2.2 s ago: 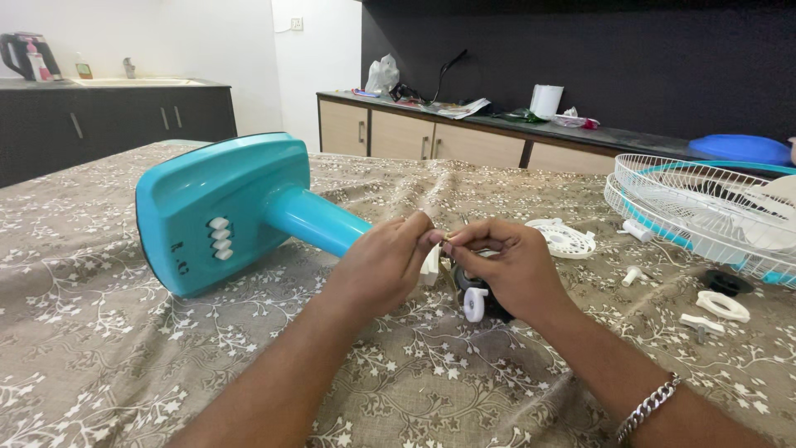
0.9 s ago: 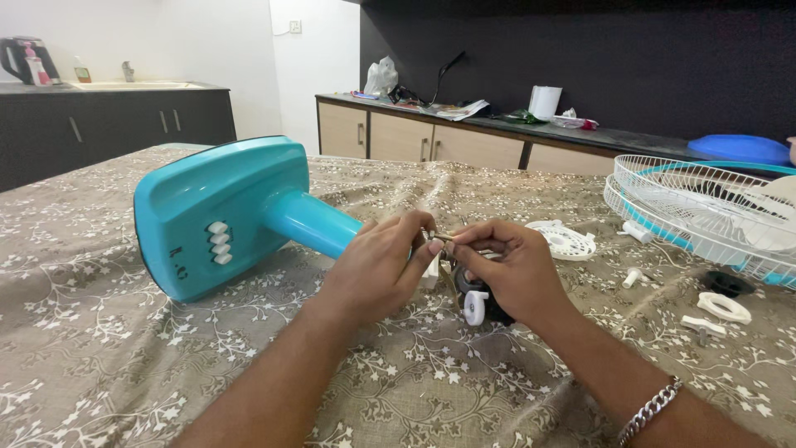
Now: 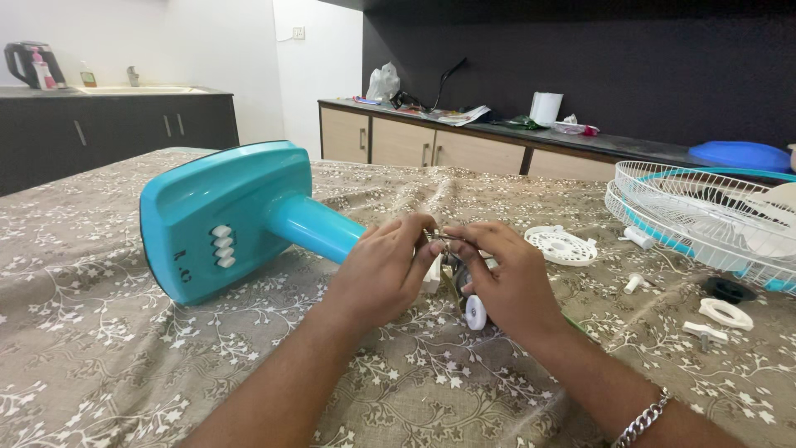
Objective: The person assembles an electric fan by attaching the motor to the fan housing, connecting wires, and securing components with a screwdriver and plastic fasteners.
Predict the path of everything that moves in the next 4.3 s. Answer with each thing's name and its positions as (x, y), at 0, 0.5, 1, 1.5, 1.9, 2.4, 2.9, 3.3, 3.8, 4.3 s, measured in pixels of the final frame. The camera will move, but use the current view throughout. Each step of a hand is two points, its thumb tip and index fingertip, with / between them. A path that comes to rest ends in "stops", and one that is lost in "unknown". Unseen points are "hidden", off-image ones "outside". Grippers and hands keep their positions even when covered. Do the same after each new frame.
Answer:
turquoise fan base with neck: (256, 218) (256, 218) (256, 218) (256, 218) (256, 218) (256, 218) (261, 216) (250, 214) (238, 213) (242, 217)
fan motor with white bracket: (465, 281) (465, 281) (465, 281) (465, 281) (465, 281) (465, 281) (465, 281) (499, 269) (500, 273) (501, 277)
long metal bolt: (442, 236) (441, 239) (438, 231) (458, 216) (440, 243) (420, 273) (402, 300) (406, 291) hidden hidden
left hand: (438, 240)/(430, 223) (430, 229)/(419, 248) (439, 237)/(423, 231) (408, 207)/(403, 219) (475, 259)/(472, 243) (343, 235)/(322, 241) (386, 241)/(385, 259) (388, 236)/(387, 243) (387, 240)/(388, 243) (389, 249)/(381, 251)
right hand: (458, 248)/(445, 230) (452, 254)/(446, 234) (454, 243)/(449, 226) (464, 225)/(458, 214) (482, 244)/(455, 243) (446, 272)/(431, 276) (401, 315)/(387, 321) (405, 304)/(394, 313) (386, 301)/(379, 299) (388, 304)/(387, 312)

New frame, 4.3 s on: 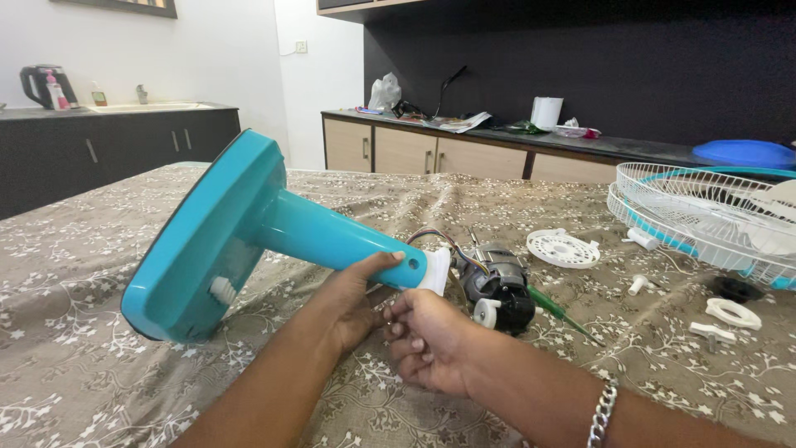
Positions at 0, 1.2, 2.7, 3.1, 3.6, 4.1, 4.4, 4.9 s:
turquoise fan base with neck: (249, 228) (255, 220) (265, 223) (258, 214) (263, 219) (267, 232) (270, 227) (261, 231)
fan motor with white bracket: (495, 283) (491, 279) (494, 250) (488, 265) (469, 295) (475, 295) (482, 299) (486, 292)
left hand: (393, 255)/(386, 258) (405, 244)/(404, 250) (394, 202)/(392, 223) (397, 228)/(398, 240) (377, 235)/(390, 247) (371, 252)/(376, 255) (378, 260)/(384, 256) (388, 250)/(393, 254)
right hand: (394, 309)/(392, 318) (495, 213)/(494, 255) (532, 185)/(517, 200) (515, 242)/(507, 242) (453, 357)/(442, 355) (486, 345)/(467, 354) (497, 348)/(471, 367) (500, 341)/(492, 356)

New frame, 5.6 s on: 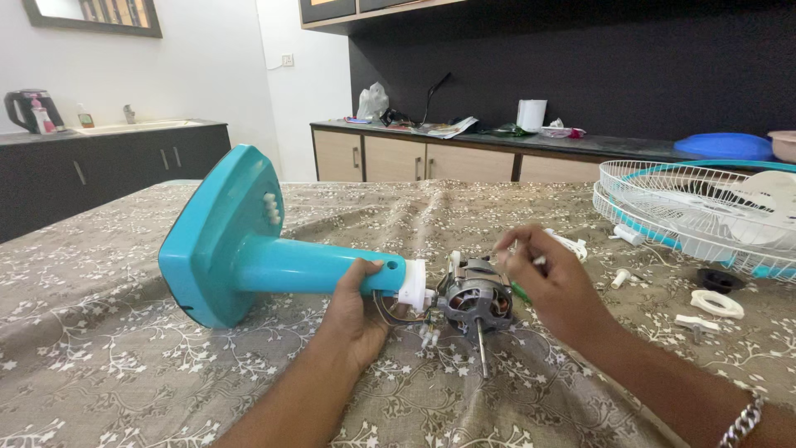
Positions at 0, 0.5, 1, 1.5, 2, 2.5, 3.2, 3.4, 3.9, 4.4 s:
turquoise fan base with neck: (254, 253) (261, 242) (260, 241) (256, 238) (255, 245) (250, 249) (252, 236) (258, 231) (226, 249) (240, 250)
fan motor with white bracket: (476, 299) (474, 297) (475, 298) (472, 305) (465, 303) (459, 298) (458, 291) (460, 290) (462, 287) (485, 292)
left hand: (377, 263)/(385, 268) (374, 263)/(387, 268) (375, 261)/(387, 267) (371, 263)/(379, 266) (369, 264)/(384, 263) (355, 259)/(368, 262) (333, 245)/(357, 253) (326, 241)/(360, 252) (300, 236)/(358, 239) (338, 251)/(378, 240)
right hand: (503, 262)/(499, 259) (473, 251)/(466, 291) (481, 251)/(475, 292) (486, 269)/(492, 240) (471, 376)/(464, 332) (469, 332)/(466, 307) (458, 286)/(468, 282) (460, 276)/(467, 276) (471, 251)/(478, 250) (494, 224)/(488, 244)

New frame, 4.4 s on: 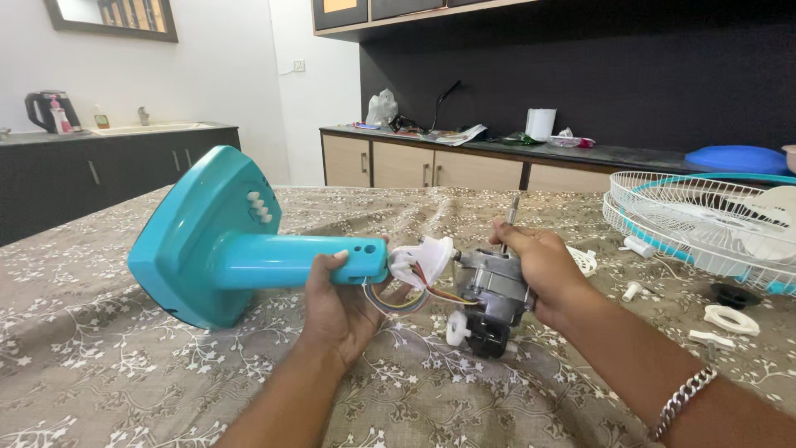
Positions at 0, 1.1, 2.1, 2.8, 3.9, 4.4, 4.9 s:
turquoise fan base with neck: (243, 253) (244, 233) (252, 233) (247, 257) (249, 257) (261, 247) (252, 249)
fan motor with white bracket: (491, 292) (491, 290) (487, 293) (482, 283) (459, 301) (451, 296) (456, 292)
left hand: (341, 252)/(382, 241) (377, 265)/(390, 258) (392, 266)/(396, 262) (379, 257)/(390, 259) (365, 254)/(383, 256) (364, 263)/(389, 265) (362, 263)/(386, 262)
right hand: (500, 223)/(494, 244) (472, 245)/(476, 264) (467, 239)/(469, 256) (479, 212)/(483, 240) (430, 261)/(444, 232) (427, 290)/(433, 274) (437, 291)/(441, 275)

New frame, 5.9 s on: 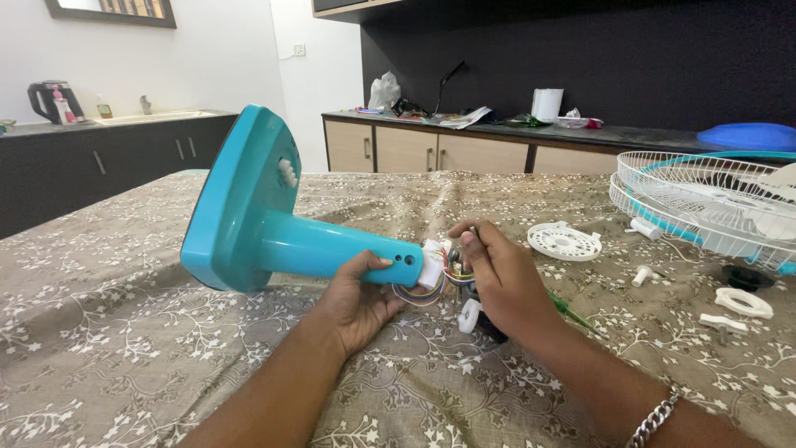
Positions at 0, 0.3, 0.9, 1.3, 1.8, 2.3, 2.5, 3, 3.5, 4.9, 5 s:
turquoise fan base with neck: (270, 229) (272, 233) (278, 231) (272, 233) (271, 233) (271, 234) (270, 236) (271, 234) (267, 236) (246, 210) (225, 194)
fan motor with white bracket: (476, 289) (499, 280) stops
long metal bolt: hidden hidden hidden (418, 240) (521, 226) (580, 298) stops
white plastic wing screw: (724, 324) (724, 324) (724, 324) (724, 324) (724, 324) (724, 324) (724, 324) (724, 324) (729, 319) (601, 258) (605, 248)
left hand: (385, 260)/(401, 258) (384, 262)/(401, 258) (386, 261)/(406, 258) (384, 261)/(401, 262) (384, 261)/(398, 262) (386, 261)/(403, 264) (386, 261)/(401, 263) (387, 260)/(401, 261) (385, 261)/(400, 261) (376, 248)/(401, 245) (367, 236)/(393, 231)
right hand: (467, 240)/(452, 234) (468, 223)/(442, 217) (414, 249)/(421, 246) (423, 228)/(424, 229) (514, 238)/(509, 237) (610, 272)/(617, 271) (682, 272)/(667, 256) (780, 263)/outside (719, 329)/(726, 315) (576, 249)/(562, 249) (581, 242)/(567, 240)

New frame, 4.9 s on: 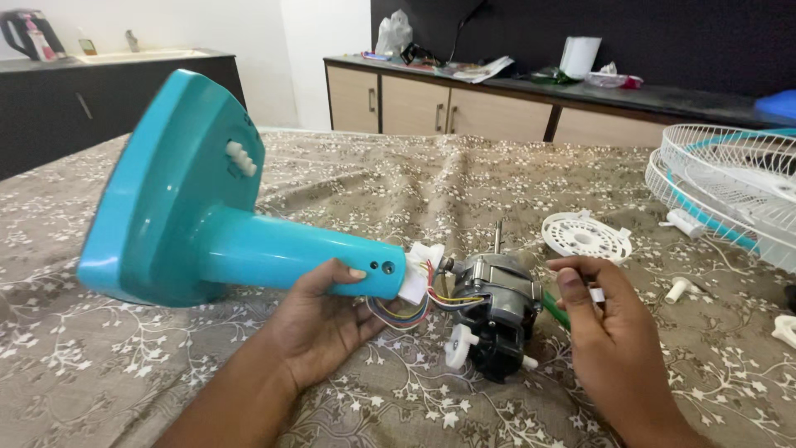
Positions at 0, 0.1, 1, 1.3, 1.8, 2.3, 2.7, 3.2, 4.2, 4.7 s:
turquoise fan base with neck: (214, 230) (190, 215) (65, 224) (68, 241) (98, 200) (197, 203) (217, 205) (231, 228) (248, 240) (246, 261)
fan motor with white bracket: (496, 306) (496, 306) (557, 297) (505, 263) (468, 248) (466, 294) stops
white plastic wing screw: (596, 295) (602, 288) outside (725, 306) (560, 249) (539, 210) (433, 184) (416, 218) hidden hidden
left hand: (357, 272)/(384, 266) (348, 260)/(376, 252) (225, 273)/(273, 170) (221, 274)/(262, 184) (293, 239)/(320, 216) (348, 234)/(364, 223) (357, 238)/(367, 229) (359, 255)/(364, 250) (373, 269)/(386, 265) (374, 292)/(384, 285)
right hand: (565, 275)/(551, 273) (572, 269)/(556, 265) (633, 330)/(631, 316) (621, 275)/(626, 273) (525, 238)/(522, 231) (521, 209)/(515, 177) (418, 193)/(420, 171) (404, 229)/(403, 223) (374, 356)/(381, 343) (368, 346)/(375, 327)

